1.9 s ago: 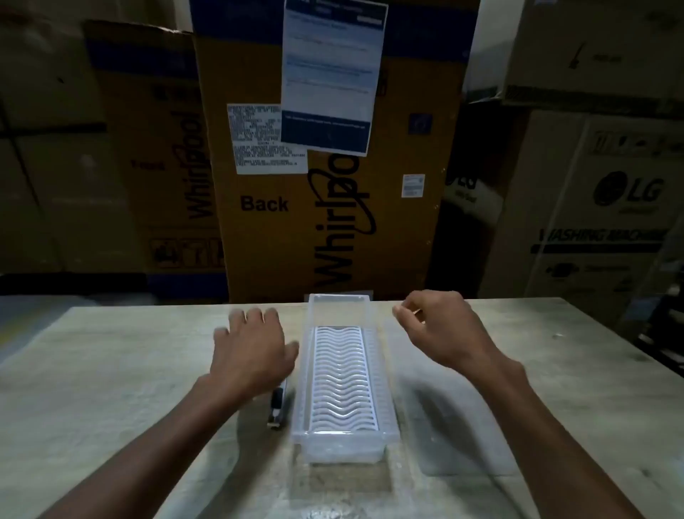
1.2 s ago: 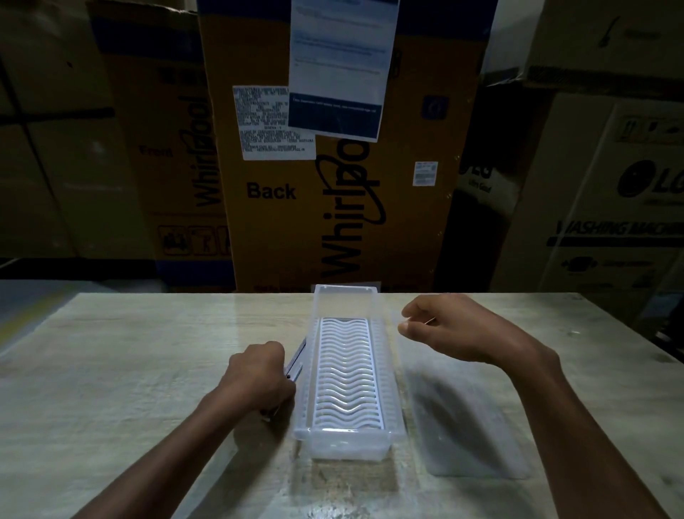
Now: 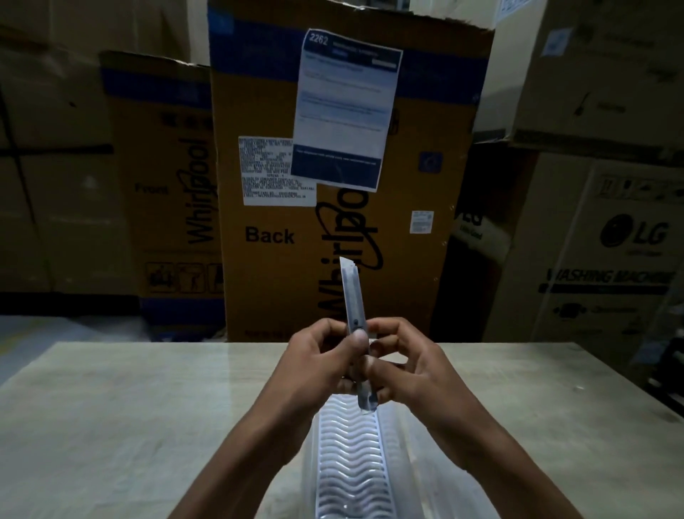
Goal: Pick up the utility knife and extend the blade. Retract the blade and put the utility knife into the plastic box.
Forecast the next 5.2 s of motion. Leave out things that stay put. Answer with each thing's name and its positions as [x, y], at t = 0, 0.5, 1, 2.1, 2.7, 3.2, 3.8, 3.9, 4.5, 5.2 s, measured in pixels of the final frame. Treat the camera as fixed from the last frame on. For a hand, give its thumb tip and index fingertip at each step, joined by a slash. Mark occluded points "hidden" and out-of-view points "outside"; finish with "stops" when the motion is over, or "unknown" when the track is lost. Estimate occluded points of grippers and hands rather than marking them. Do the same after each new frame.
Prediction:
metal utility knife: [358, 333] [375, 339] [394, 343] [430, 343] [431, 341] [415, 343] [363, 347] [362, 345] [346, 332] [342, 434]
left hand: [364, 331]/[369, 336] [381, 344]/[382, 347] [392, 333]/[409, 355] [408, 350]/[436, 375] [408, 347]/[437, 379] [397, 336]/[431, 363] [358, 328]/[386, 326] [356, 325]/[381, 321] [353, 328]/[362, 329] [350, 335]/[326, 286]
right hand: [358, 355]/[356, 329] [377, 371]/[378, 300] [396, 362]/[396, 294] [437, 333]/[439, 276] [445, 335]/[441, 275] [417, 350]/[417, 279] [397, 347]/[394, 322] [382, 365]/[374, 334] [353, 392]/[353, 357] [329, 448]/[341, 437]

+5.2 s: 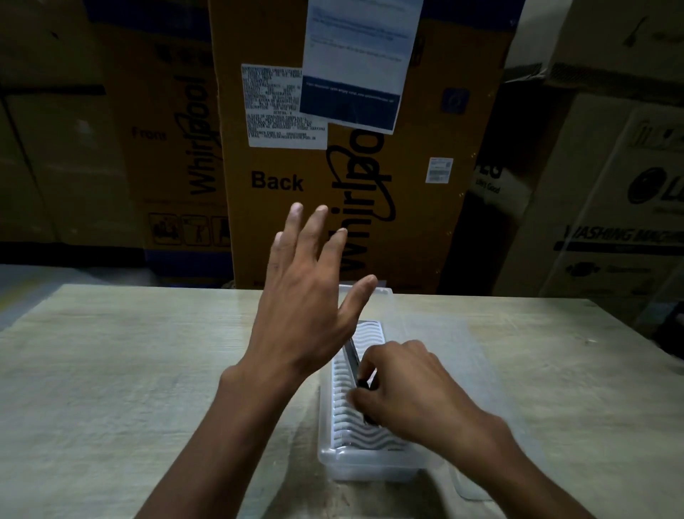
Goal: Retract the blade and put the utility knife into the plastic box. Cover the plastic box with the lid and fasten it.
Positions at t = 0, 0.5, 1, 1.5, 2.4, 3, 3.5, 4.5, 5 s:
metal utility knife: [357, 375] [363, 361] [365, 384] stops
translucent plastic lid: [460, 380] [460, 380] [460, 380] [476, 401] [421, 385] [383, 375] [378, 371] stops
left hand: [371, 274]/[344, 226] [358, 271]/[320, 225] [357, 274]/[322, 226] [361, 290]/[333, 245] [348, 304]/[334, 338] [350, 330]/[331, 307] [346, 329]/[331, 297] [346, 327]/[340, 306] [352, 309]/[337, 282]
right hand: [345, 387]/[356, 377] [350, 388]/[358, 375] [423, 312]/[425, 319] [413, 379]/[434, 351] [361, 321]/[387, 300] [382, 347]/[394, 314] [377, 349]/[389, 316] [366, 309]/[385, 288] [367, 309]/[383, 289]

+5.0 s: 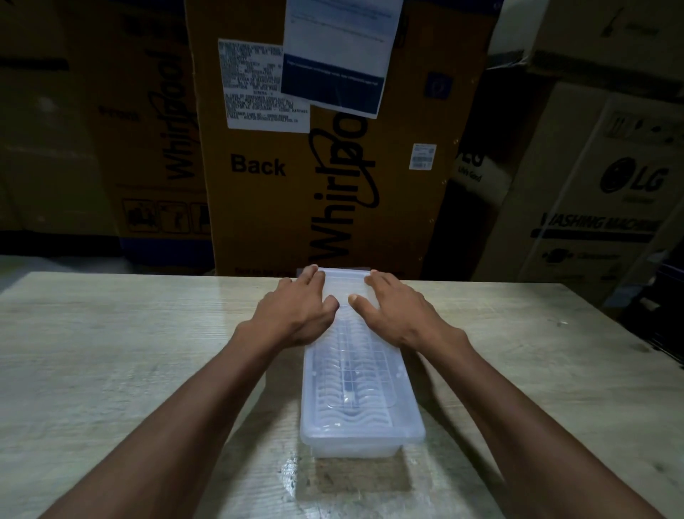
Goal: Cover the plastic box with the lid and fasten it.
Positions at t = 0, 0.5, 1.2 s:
left hand: [335, 294]/[320, 268] [330, 293]/[321, 271] [365, 332]/[338, 317]
right hand: [350, 294]/[366, 274] [348, 292]/[344, 259] [352, 293]/[348, 281]

